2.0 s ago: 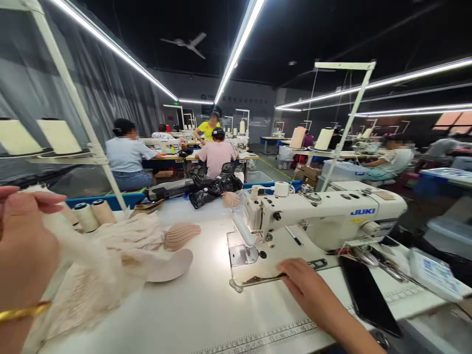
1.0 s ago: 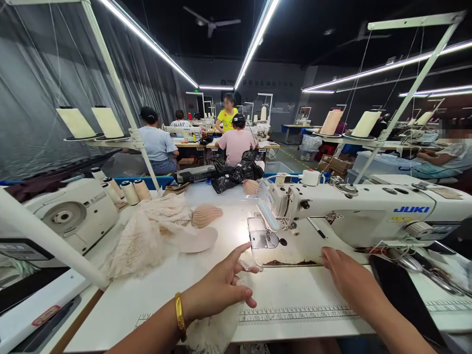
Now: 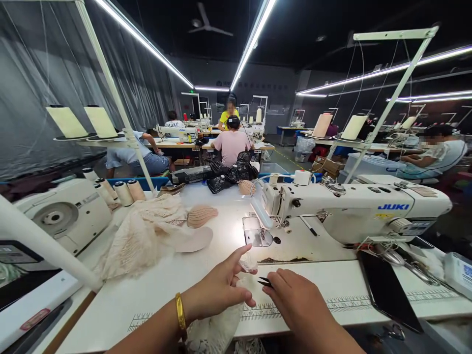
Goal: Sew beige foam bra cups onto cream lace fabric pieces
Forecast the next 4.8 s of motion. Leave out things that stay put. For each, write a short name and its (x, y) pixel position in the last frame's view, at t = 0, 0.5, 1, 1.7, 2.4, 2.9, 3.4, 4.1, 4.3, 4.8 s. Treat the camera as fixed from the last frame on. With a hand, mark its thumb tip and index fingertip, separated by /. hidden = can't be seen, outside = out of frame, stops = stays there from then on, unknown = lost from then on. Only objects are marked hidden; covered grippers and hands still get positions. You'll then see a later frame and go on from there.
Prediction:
black thread snips: (266, 282) (312, 261) (341, 262) stops
cream lace fabric piece: (221, 323) (230, 258) (249, 270) (248, 282) (248, 284) (247, 281) (248, 287) (243, 247) (252, 247) (257, 247)
beige foam bra cup: hidden hidden hidden hidden hidden (205, 208) (252, 251) (249, 249) (255, 248) (261, 247)
beige foam bra cup: (195, 240) (195, 240) (195, 240) (203, 237) (218, 221) (222, 216) stops
left hand: (254, 302)/(252, 245) (193, 238)/(193, 216) (248, 260)/(242, 265) (209, 244)/(213, 239) (203, 218)/(211, 207) (205, 201)/(205, 201) (248, 263)/(255, 249) (241, 261)/(241, 260) (246, 248)/(245, 254) (256, 248)/(255, 253)
right hand: (268, 284)/(271, 290) (308, 264)/(308, 259) (259, 271)/(256, 257) (256, 245)/(262, 256) (260, 244)/(263, 257) (260, 242)/(262, 254) (257, 258)/(260, 267) (259, 252)/(254, 262) (269, 246)/(261, 254) (275, 248)/(265, 253)

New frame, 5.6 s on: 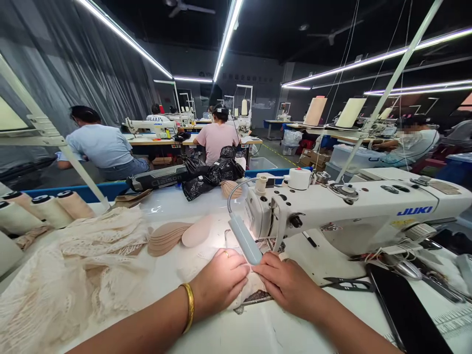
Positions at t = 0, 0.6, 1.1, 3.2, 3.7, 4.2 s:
cream lace fabric piece: (247, 282) (243, 280) (240, 271) outside outside outside
beige foam bra cup: (251, 279) (242, 281) (237, 266) outside outside outside
left hand: (245, 276)/(248, 280) (244, 268)/(245, 274) (229, 274)/(240, 274) (208, 312)/(219, 322) (209, 334)/(229, 338) outside
right hand: (266, 275)/(254, 276) (266, 272)/(253, 272) (256, 277)/(249, 274) unknown

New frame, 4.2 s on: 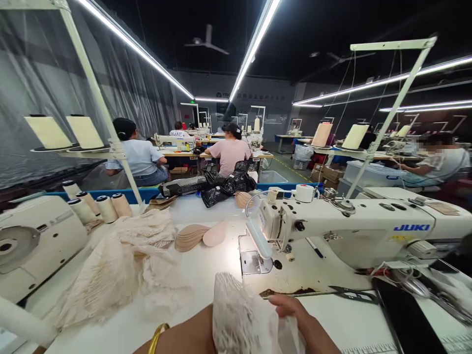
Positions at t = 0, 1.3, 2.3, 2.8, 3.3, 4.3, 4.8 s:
cream lace fabric piece: (247, 317) (259, 306) (264, 286) (270, 279) (270, 274) (263, 273) (269, 277)
beige foam bra cup: (254, 320) (263, 284) (260, 272) (263, 271) (264, 269) (263, 273) (264, 273)
left hand: outside/(272, 343) (255, 301)/(256, 306) (259, 281)/(255, 289) unknown

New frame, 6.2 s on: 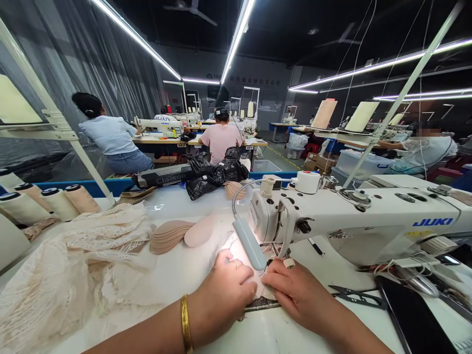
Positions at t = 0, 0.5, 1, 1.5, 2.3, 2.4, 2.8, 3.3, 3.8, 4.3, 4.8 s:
cream lace fabric piece: (254, 277) (230, 249) (226, 245) (227, 237) stops
beige foam bra cup: (249, 267) (240, 252) (236, 242) stops
beige foam bra cup: (198, 233) (198, 233) (198, 233) (198, 233) (198, 233) (198, 233) (198, 233) (198, 233) (199, 234) outside (209, 320)
cream lace fabric piece: hidden hidden hidden (144, 319) outside outside outside outside outside outside outside
right hand: (279, 282)/(264, 287) (275, 280)/(264, 286) (273, 276)/(262, 281) (268, 284)/(256, 285) outside outside outside outside (233, 290)/(237, 284) (238, 302)/(238, 290) (239, 338)/(230, 331)

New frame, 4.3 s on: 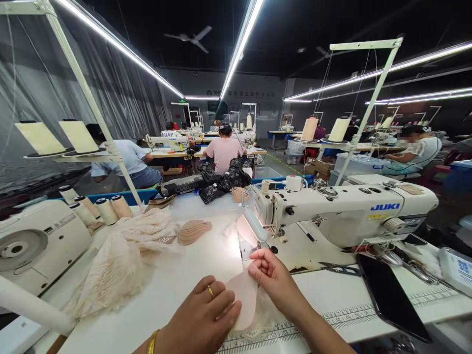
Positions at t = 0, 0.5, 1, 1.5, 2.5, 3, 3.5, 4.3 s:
beige foam bra cup: (242, 298) (233, 274) (251, 261) (256, 262) (256, 259) (254, 256) (253, 251) (244, 307)
cream lace fabric piece: (258, 310) (239, 292) (246, 260) (248, 256) (253, 261) (251, 259) (247, 247) (225, 294)
left hand: (235, 322)/(244, 310) (220, 278)/(220, 277) (238, 268)/(244, 276) (249, 259)/(249, 267) (255, 250)/(258, 253) (255, 252)/(259, 253) (249, 247)/(253, 250) (243, 300)/(250, 281)
right hand: (250, 261)/(250, 259) (253, 276)/(248, 269) (260, 262)/(260, 270) (270, 259)/(260, 263) (274, 257)/(263, 259) (273, 258)/(262, 259) (272, 256)/(263, 258) (255, 304)/(246, 285)

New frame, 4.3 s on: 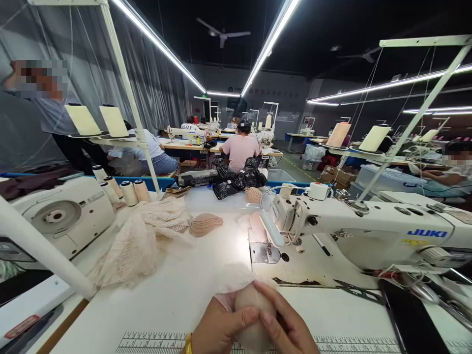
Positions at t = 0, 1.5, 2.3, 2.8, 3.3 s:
beige foam bra cup: (253, 310) (278, 305) (274, 276) (272, 274) (270, 262)
cream lace fabric piece: (236, 293) (290, 313) (281, 298) (277, 295) (274, 284)
left hand: (257, 303)/(262, 284) (269, 319)/(264, 300) (249, 289)/(267, 292) (248, 284)/(265, 289) (261, 273)/(264, 274)
right hand: (266, 310)/(256, 287) (280, 291)/(270, 297) (287, 262)/(275, 266) (288, 262)/(280, 269) (289, 263)/(276, 266)

